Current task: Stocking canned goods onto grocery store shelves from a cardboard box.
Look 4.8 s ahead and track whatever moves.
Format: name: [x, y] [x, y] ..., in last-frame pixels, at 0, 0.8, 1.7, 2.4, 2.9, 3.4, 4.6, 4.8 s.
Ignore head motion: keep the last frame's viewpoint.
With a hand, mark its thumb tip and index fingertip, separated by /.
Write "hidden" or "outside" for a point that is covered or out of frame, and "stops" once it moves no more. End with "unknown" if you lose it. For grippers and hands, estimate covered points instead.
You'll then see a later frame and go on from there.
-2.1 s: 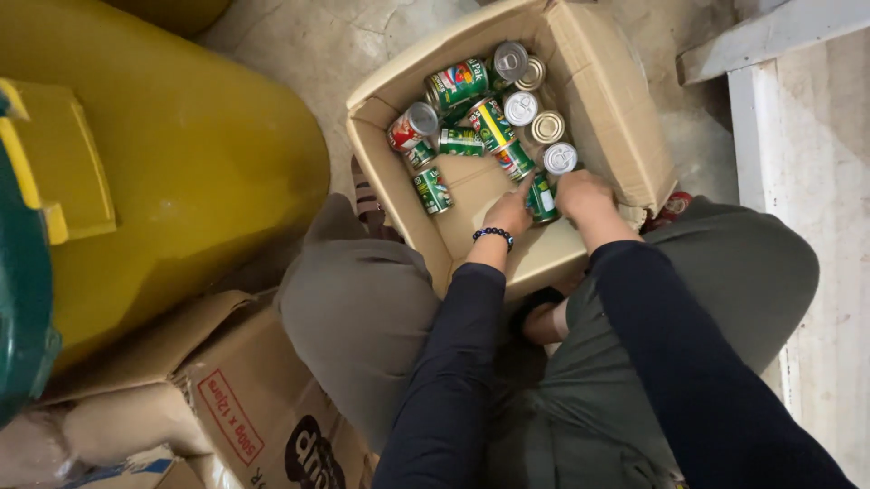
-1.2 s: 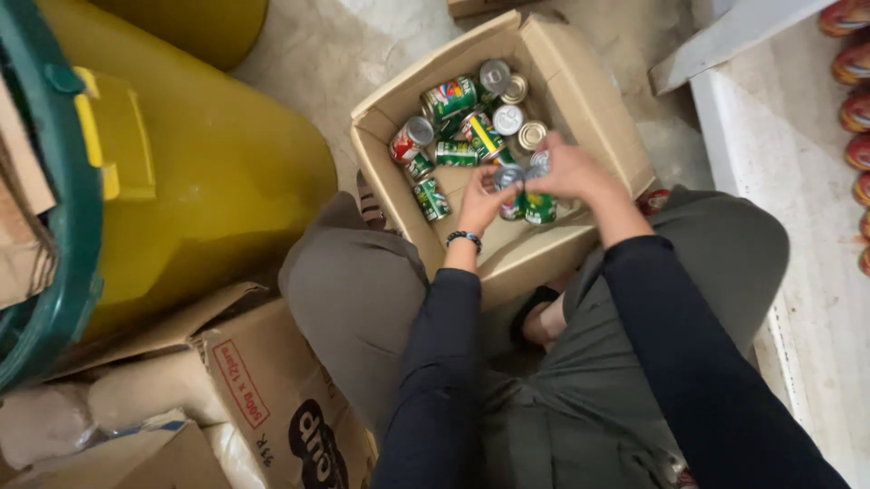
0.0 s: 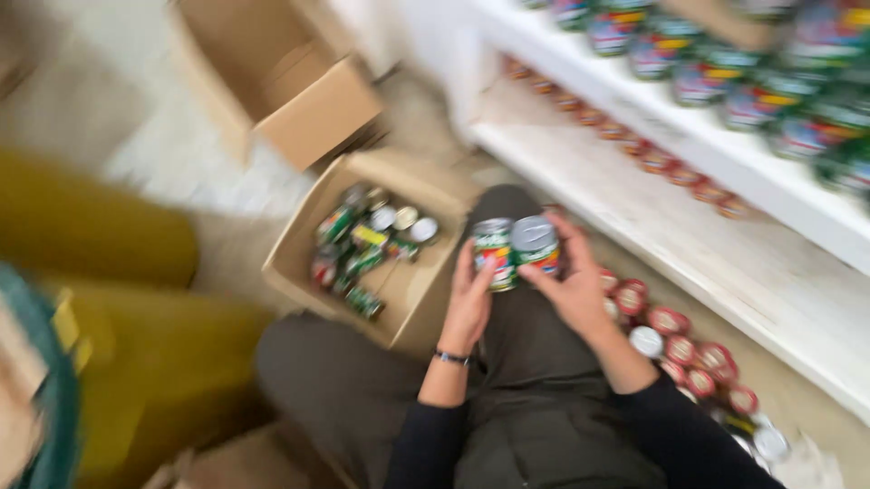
green Uni-Pak sardine can: [492, 253] [827, 149] outside outside outside outside stops
green Uni-Pak sardine can: [537, 249] outside outside outside outside outside stops
left hand: [493, 263]/[486, 236] outside outside outside outside outside [857, 168]/[866, 80] [855, 170]/[863, 81]
right hand: [522, 268]/[545, 216] outside outside outside outside outside unknown

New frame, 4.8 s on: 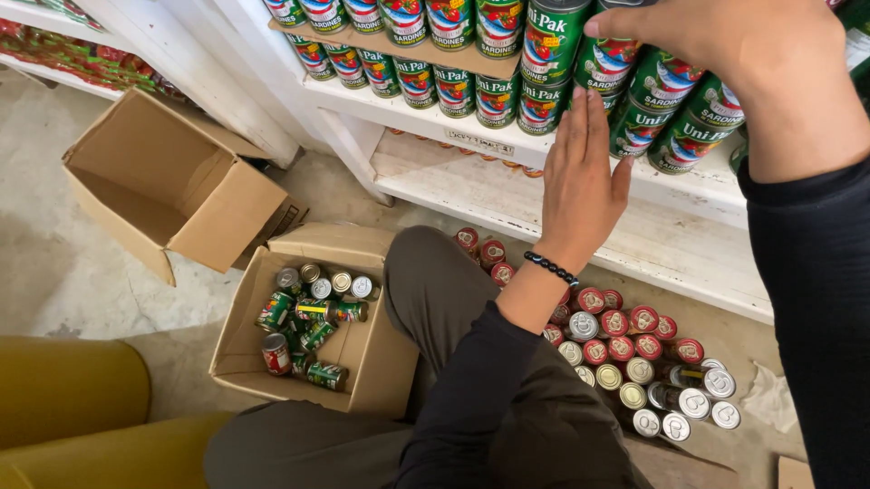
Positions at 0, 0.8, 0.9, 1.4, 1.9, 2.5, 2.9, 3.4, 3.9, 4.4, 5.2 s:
green Uni-Pak sardine can: [834, 126] [834, 126] [834, 126] [834, 126] [834, 126] [817, 116] [784, 96] [775, 113] hidden hidden hidden
green Uni-Pak sardine can: [362, 288] [362, 288] [362, 288] [362, 288] [362, 288] [362, 288] [362, 288] [362, 288] [362, 288] [354, 297] [383, 299]
left hand: [627, 159]/[591, 95] [630, 163]/[595, 102] [631, 172]/[601, 112] [708, 237]/[715, 197] [758, 210]/[753, 143] [754, 213]/[748, 147] [747, 201]/[738, 133] [742, 222]/[745, 174] [353, 310]/[355, 300] [294, 379]/[293, 373] [340, 308]/[354, 302]

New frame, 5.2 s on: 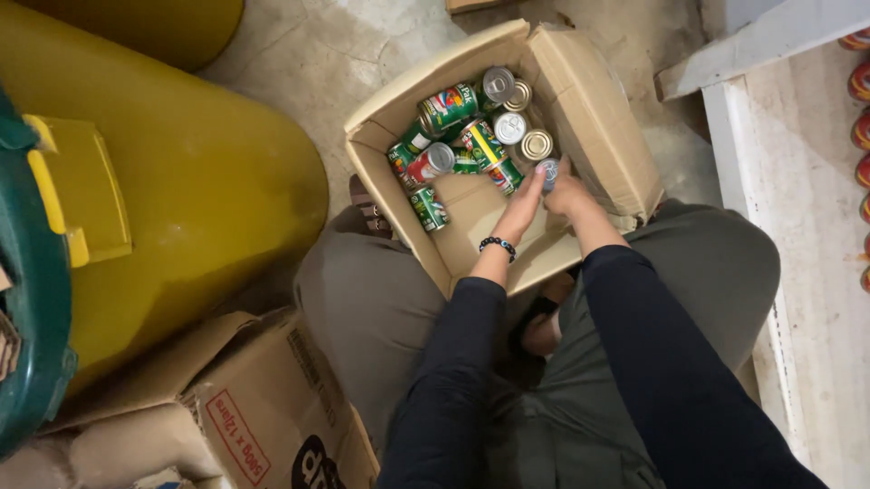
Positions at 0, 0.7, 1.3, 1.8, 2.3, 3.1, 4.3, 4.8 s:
green Uni-Pak sardine can: [546, 174] [541, 174] [823, 305] outside outside outside stops
green Uni-Pak sardine can: [428, 208] [428, 208] [428, 208] [428, 208] [428, 208] [428, 208] [420, 177] [430, 169]
left hand: [539, 168]/[541, 163] [555, 178]/[538, 183] [837, 387]/[858, 323] outside outside outside [432, 186]/[429, 185] [434, 203]/[431, 200]
right hand: [544, 201]/[568, 150] [537, 180]/[552, 156] [822, 375]/outside outside outside outside [482, 195]/[465, 180] [459, 179]/[448, 155]

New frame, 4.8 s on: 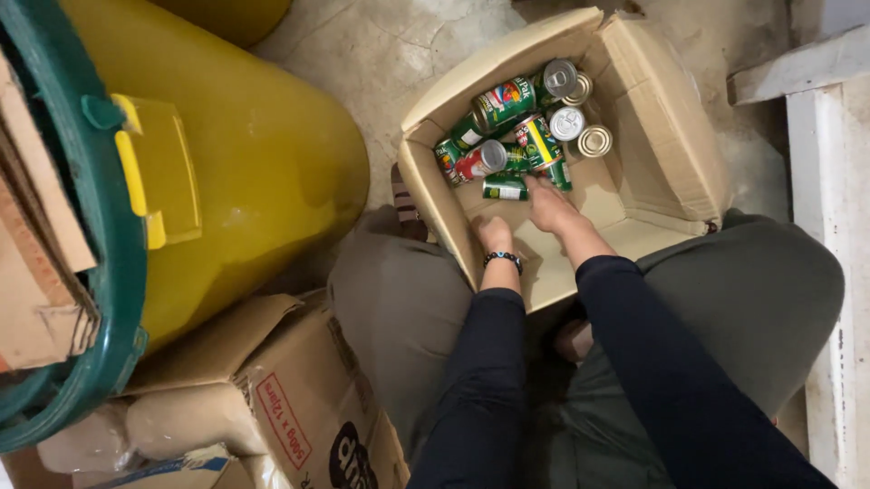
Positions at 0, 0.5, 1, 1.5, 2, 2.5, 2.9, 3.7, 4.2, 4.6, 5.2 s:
green Uni-Pak sardine can: [504, 189] [486, 208] [580, 172] outside outside hidden hidden hidden hidden hidden hidden
red-labelled can: [481, 160] [481, 160] [481, 160] [481, 160] [481, 160] [481, 160] [481, 160] [481, 160] [481, 160] [481, 160] [515, 165]
left hand: [492, 217]/[487, 213] [502, 207]/[500, 210] [537, 184]/[577, 188] outside outside outside outside outside outside [561, 160]/[562, 147] [514, 158]/[507, 149]
right hand: [533, 204]/[525, 177] [516, 220]/[505, 208] [577, 175]/[568, 173] outside outside outside outside outside outside [697, 269]/[699, 246] [606, 178]/[602, 157]

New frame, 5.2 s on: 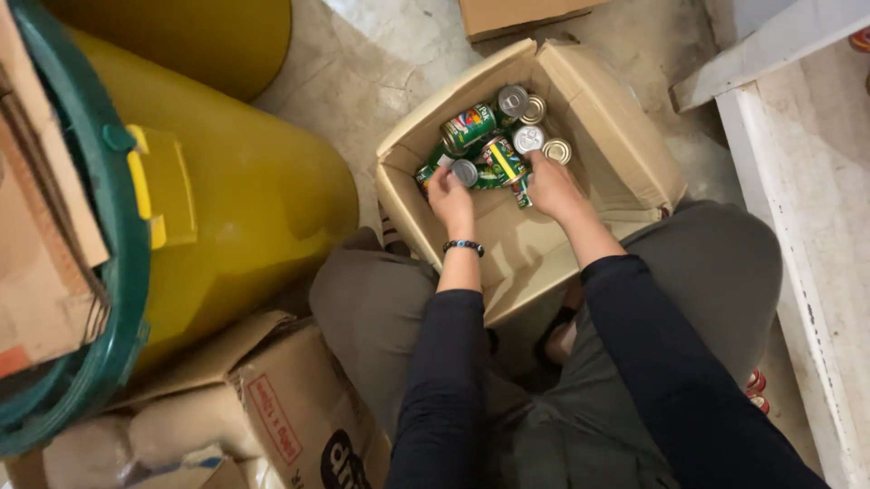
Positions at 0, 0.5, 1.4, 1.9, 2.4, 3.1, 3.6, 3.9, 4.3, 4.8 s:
green Uni-Pak sardine can: [469, 128] [485, 113] outside outside outside outside outside outside hidden hidden
red-labelled can: [458, 175] [472, 185] [508, 210] stops
left hand: [451, 170]/[444, 162] [483, 137]/[465, 104] [852, 377]/outside outside outside outside outside [788, 417]/[809, 392] [584, 274]/[581, 245] [561, 244]/[559, 241]
right hand: [534, 174]/[528, 155] [510, 169]/[508, 149] [831, 356]/outside outside outside outside outside outside [709, 452]/[736, 444] [659, 396]/[674, 381]

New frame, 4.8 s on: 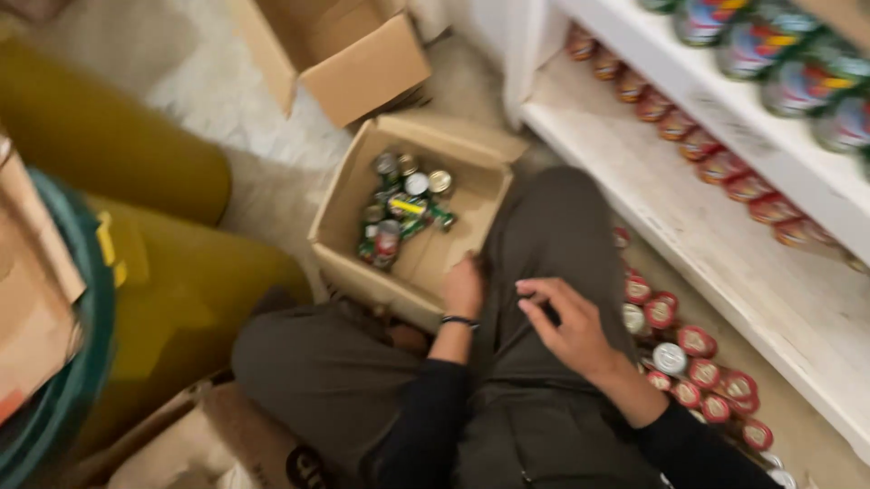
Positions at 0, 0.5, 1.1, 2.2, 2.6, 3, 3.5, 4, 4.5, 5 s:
green Uni-Pak sardine can: hidden [391, 219] [408, 208] [389, 179] [404, 103] [475, 92] outside outside outside outside
open cardboard box of cans: [415, 221] [424, 211] [432, 216] stops
left hand: [471, 261]/[471, 261] [477, 251]/[472, 264] [407, 223]/[403, 221] [398, 211]/[395, 213] [434, 162]/[409, 131] [499, 156]/[467, 119] outside outside outside outside
right hand: [525, 305]/[524, 286] [429, 186]/[418, 180] [436, 205]/[419, 182] [419, 172]/[434, 177] [464, 111]/[437, 112] [511, 115]/[496, 98] outside outside outside outside

